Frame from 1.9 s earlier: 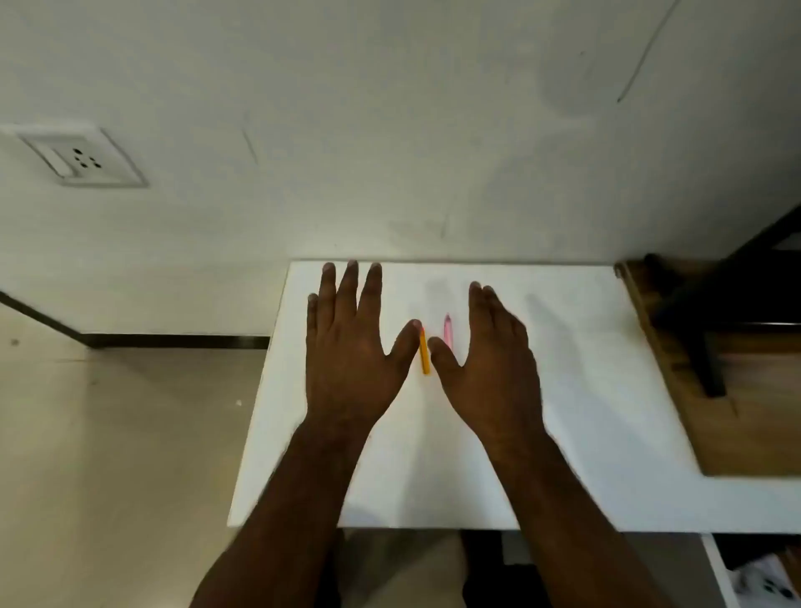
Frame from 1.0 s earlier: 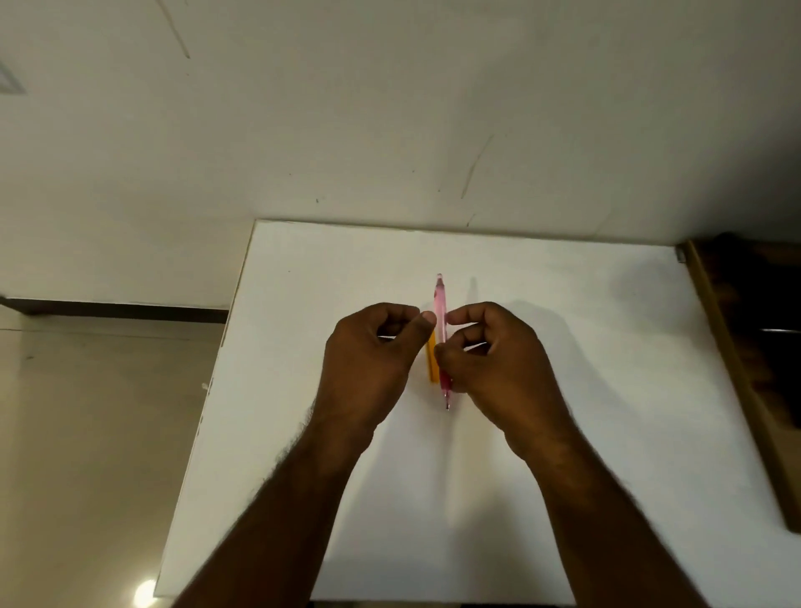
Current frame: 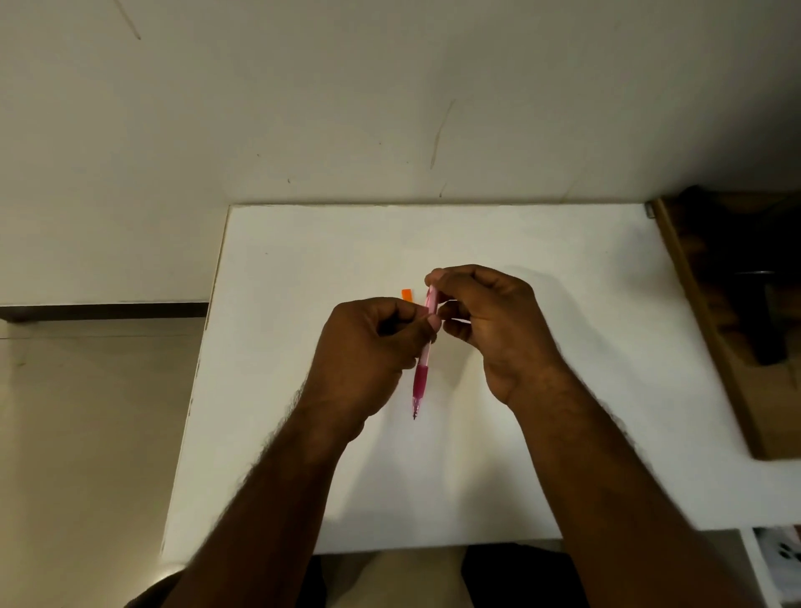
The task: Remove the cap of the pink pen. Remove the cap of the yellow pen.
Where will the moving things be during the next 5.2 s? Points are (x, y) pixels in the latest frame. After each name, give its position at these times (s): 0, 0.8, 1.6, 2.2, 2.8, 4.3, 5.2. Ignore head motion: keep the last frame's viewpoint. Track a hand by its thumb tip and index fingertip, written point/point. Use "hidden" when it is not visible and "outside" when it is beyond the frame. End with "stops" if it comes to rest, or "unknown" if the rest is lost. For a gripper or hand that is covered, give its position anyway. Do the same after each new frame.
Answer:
pink mechanical pencil: (424, 350) (425, 419) (423, 369) (431, 357) (438, 374) (448, 361) (449, 361)
small translucent pink cap: (433, 281) outside (322, 243) (458, 321) (458, 321) hidden hidden
yellow lead refill tube: (408, 302) (408, 302) (408, 302) (408, 302) (408, 302) (415, 313) (405, 345)
small orange cap: (407, 293) (407, 293) (407, 293) (407, 293) (407, 293) (408, 294) (414, 316)
tiny grey eraser plug: hidden hidden (424, 301) (434, 297) (446, 298) hidden hidden
left hand: (430, 314)/(434, 326) (424, 376)/(435, 388) (426, 336)/(428, 344) (439, 325)/(433, 332) (450, 340)/(445, 349) (424, 313)/(403, 309) (411, 365)/(408, 343)
right hand: (437, 273)/(428, 280) (426, 299)/(414, 311) (449, 308)/(473, 327) (458, 269)/(464, 296) (446, 278)/(445, 300) (428, 357)/(448, 347) (408, 300)/(412, 302)

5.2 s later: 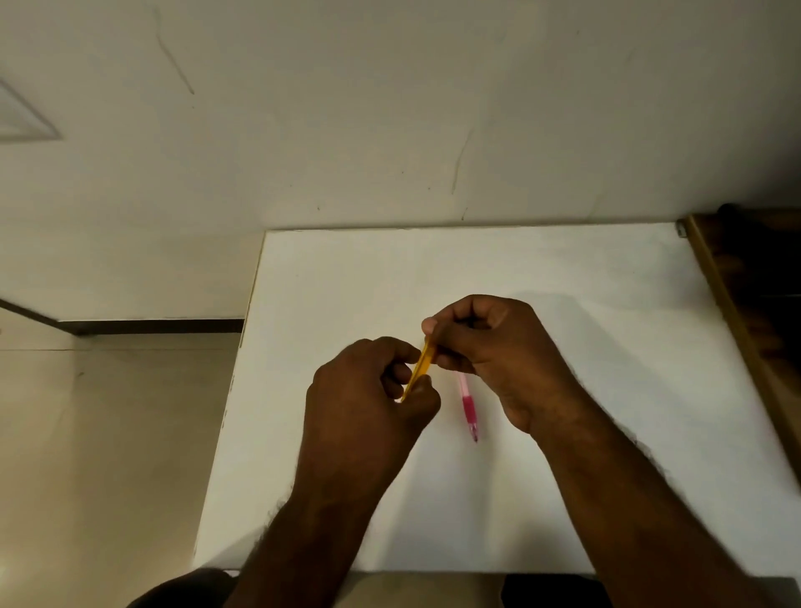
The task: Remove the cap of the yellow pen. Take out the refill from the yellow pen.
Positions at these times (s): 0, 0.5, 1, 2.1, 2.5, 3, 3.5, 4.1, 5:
yellow lead refill tube: (421, 367) (421, 355) (424, 355) (410, 346) (404, 333) stops
small orange cap: (432, 338) (442, 341) (449, 345) (420, 378) stops
left hand: (428, 387)/(425, 365) (434, 357)/(434, 341) (439, 357)/(440, 346) (421, 348)/(424, 333) (412, 340)/(417, 310) stops
right hand: (426, 322)/(430, 324) (442, 332)/(446, 327) (456, 342)/(456, 335) (443, 326)/(436, 325) (435, 338)/(428, 328) (446, 322)/(433, 311) (441, 324)/(443, 317) (443, 325)/(448, 317) (451, 313)/(460, 301)

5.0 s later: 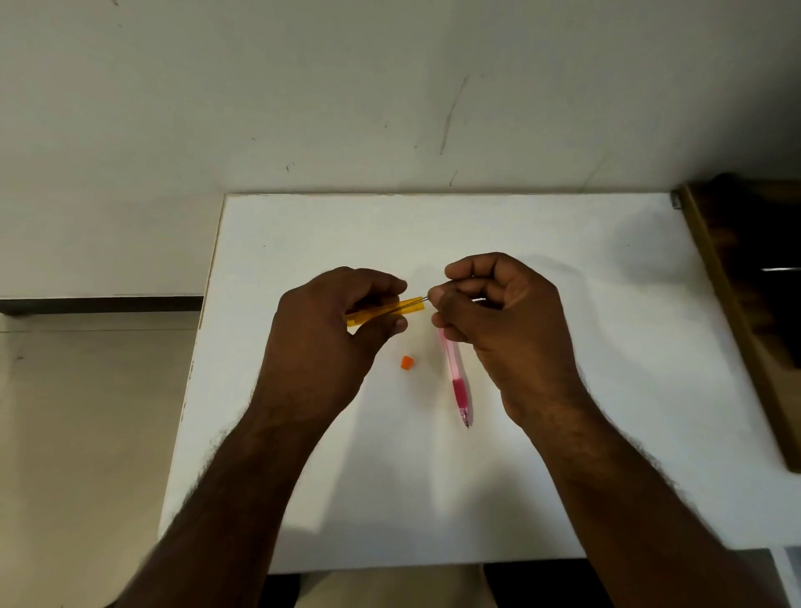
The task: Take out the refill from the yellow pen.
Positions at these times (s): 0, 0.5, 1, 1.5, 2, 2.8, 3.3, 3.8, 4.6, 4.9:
thin black pencil lead: (423, 298) (424, 297) (419, 297) (415, 295) (417, 294) (418, 292) (422, 289) (468, 253) (493, 248) (496, 254)
left hand: (400, 320)/(400, 286) (401, 319)/(400, 285) (393, 316)/(394, 283) (395, 314)/(393, 280) (393, 311)/(392, 279) (399, 311)/(398, 278) (392, 308)/(391, 273) (393, 311)/(400, 287) (455, 316)/(428, 330) (492, 338)/(440, 355)
right hand: (439, 288)/(449, 274) (444, 283)/(452, 270) (435, 283)/(449, 269) (426, 280)/(444, 267) (430, 278)/(452, 264) (430, 284)/(426, 299) (442, 277)/(440, 292) (502, 250)/(497, 263) (525, 249)/(521, 262) (528, 251)/(529, 265)

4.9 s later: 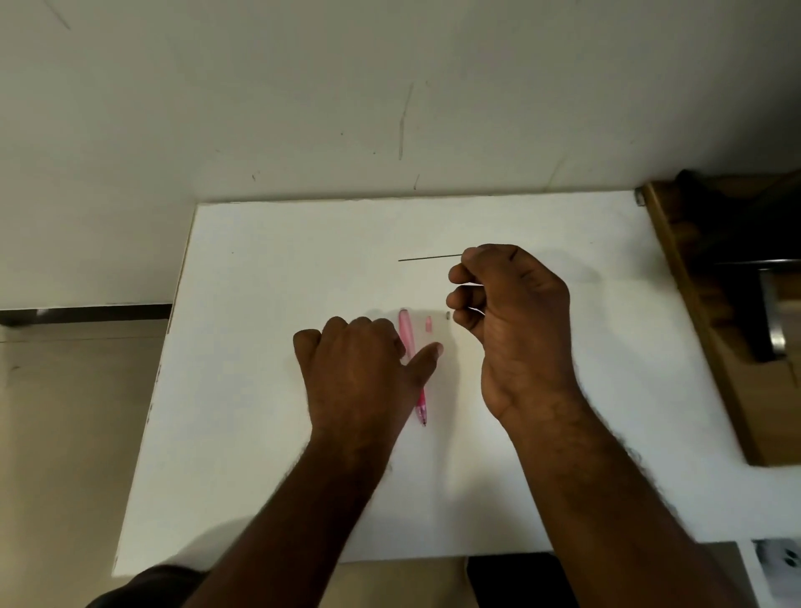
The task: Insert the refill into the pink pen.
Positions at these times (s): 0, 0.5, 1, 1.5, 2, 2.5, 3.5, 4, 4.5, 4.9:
pink mechanical pencil: (413, 364) (396, 317) (349, 282) (338, 274) (339, 276) (342, 277) (346, 278) stops
thin black pencil lead: (433, 257) (468, 227) (430, 235) (434, 246) (436, 247) (417, 254) hidden hidden hidden hidden
tiny grey eraser plug: (448, 316) (448, 316) (448, 316) hidden hidden hidden hidden (427, 259) (406, 271) (407, 267)
left hand: (446, 339)/(398, 357) (408, 313)/(389, 327) (347, 286)/(338, 281) (337, 275)/(328, 271) (339, 276)/(331, 273) (343, 278)/(335, 275) (348, 282)/(341, 275) stops
right hand: (467, 253)/(461, 267) (509, 230)/(509, 233) (478, 229)/(471, 232) (468, 242)/(458, 248) (473, 240)/(461, 248) (448, 243)/(439, 253) (443, 302)/(444, 295) (433, 261)/(427, 256) (415, 271)/(404, 262) (415, 266)/(406, 259)

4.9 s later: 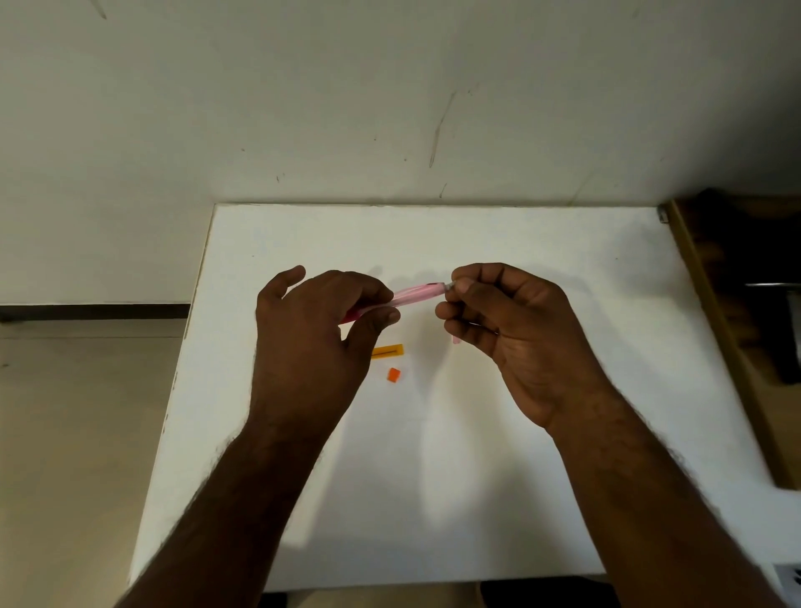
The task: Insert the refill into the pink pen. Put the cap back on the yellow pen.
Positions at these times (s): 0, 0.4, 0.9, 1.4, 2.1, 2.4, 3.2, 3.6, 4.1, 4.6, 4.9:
pink mechanical pencil: (388, 300) (389, 303) (388, 306) (386, 306) (381, 306) (378, 307) (389, 307) (447, 334) (453, 359) (474, 383) (474, 383)
small translucent pink cap: (457, 340) (457, 340) (457, 340) (457, 340) (446, 287) (443, 284) (446, 285) (454, 271) (446, 301) (463, 297) (463, 297)
small orange cap: (393, 375) (393, 375) (393, 375) (393, 375) (393, 375) (393, 375) (393, 375) (393, 375) (393, 375) (406, 349) (414, 332)
left hand: (392, 303)/(386, 296) (388, 307)/(385, 300) (378, 310)/(386, 303) (375, 312)/(384, 305) (379, 311)/(381, 306) (375, 311)/(377, 305) (389, 313)/(385, 310) (410, 313)/(413, 323) (356, 327)/(365, 321) (369, 341)/(366, 322) (375, 351)/(367, 340)
right hand: (463, 285)/(455, 279) (463, 286)/(453, 279) (461, 291)/(453, 281) (486, 289)/(477, 284) (456, 291)/(454, 274) (456, 292)/(453, 273) (445, 295)/(443, 270) (450, 307)/(462, 299) (438, 325)/(448, 320) (393, 366)/(403, 367) (429, 325)/(440, 319)

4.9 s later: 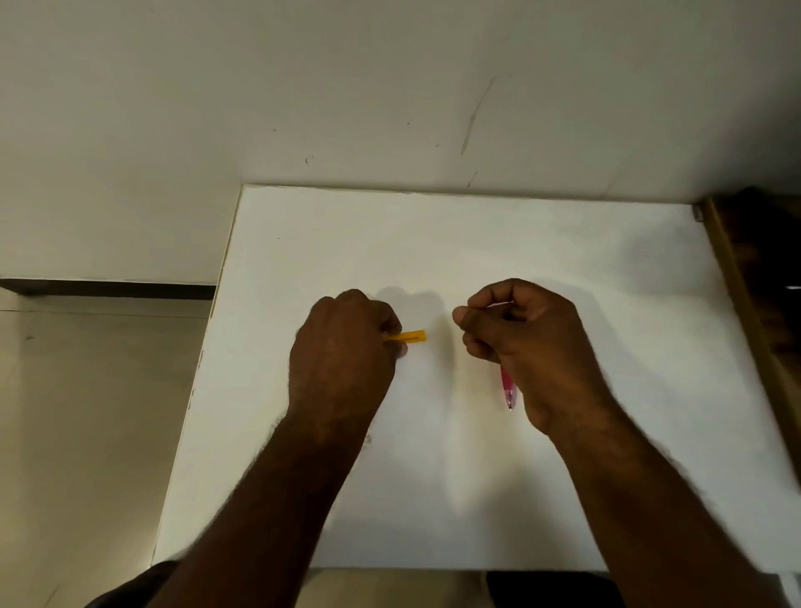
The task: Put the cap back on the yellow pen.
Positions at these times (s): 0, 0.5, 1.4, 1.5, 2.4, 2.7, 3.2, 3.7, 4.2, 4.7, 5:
pink mechanical pencil: (506, 372) (506, 372) (506, 372) (506, 372) (504, 346) (503, 293) (536, 270) (526, 271) (531, 266) (527, 272) (543, 269)
small translucent pink cap: (495, 287) (495, 287) (495, 287) (495, 287) (500, 288) (533, 227) (612, 250) (597, 240) (595, 228) (585, 230) (606, 221)
yellow lead refill tube: (397, 337) (426, 310) (410, 320) (408, 326) (407, 346) stops
small orange cap: (446, 320) (463, 291) (416, 299) (406, 308) (407, 316) stops
left hand: (402, 338)/(394, 327) (438, 310)/(429, 305) (418, 321)/(404, 328) (416, 324)/(402, 331) (433, 320)/(390, 321) (414, 276)/(394, 293) (399, 263)/(406, 292) (399, 271)/(406, 290) (405, 280)/(411, 295) (408, 281)/(414, 297) (402, 270)/(410, 283)
right hand: (460, 314)/(472, 308) (468, 296)/(474, 285) (408, 364)/(416, 288) (400, 381)/(407, 296) (492, 320)/(506, 294) (508, 270)/(495, 257) (612, 233)/(586, 263) (594, 230)/(566, 260) (590, 225)/(552, 255) (580, 224)/(545, 256) (598, 216)/(559, 252)

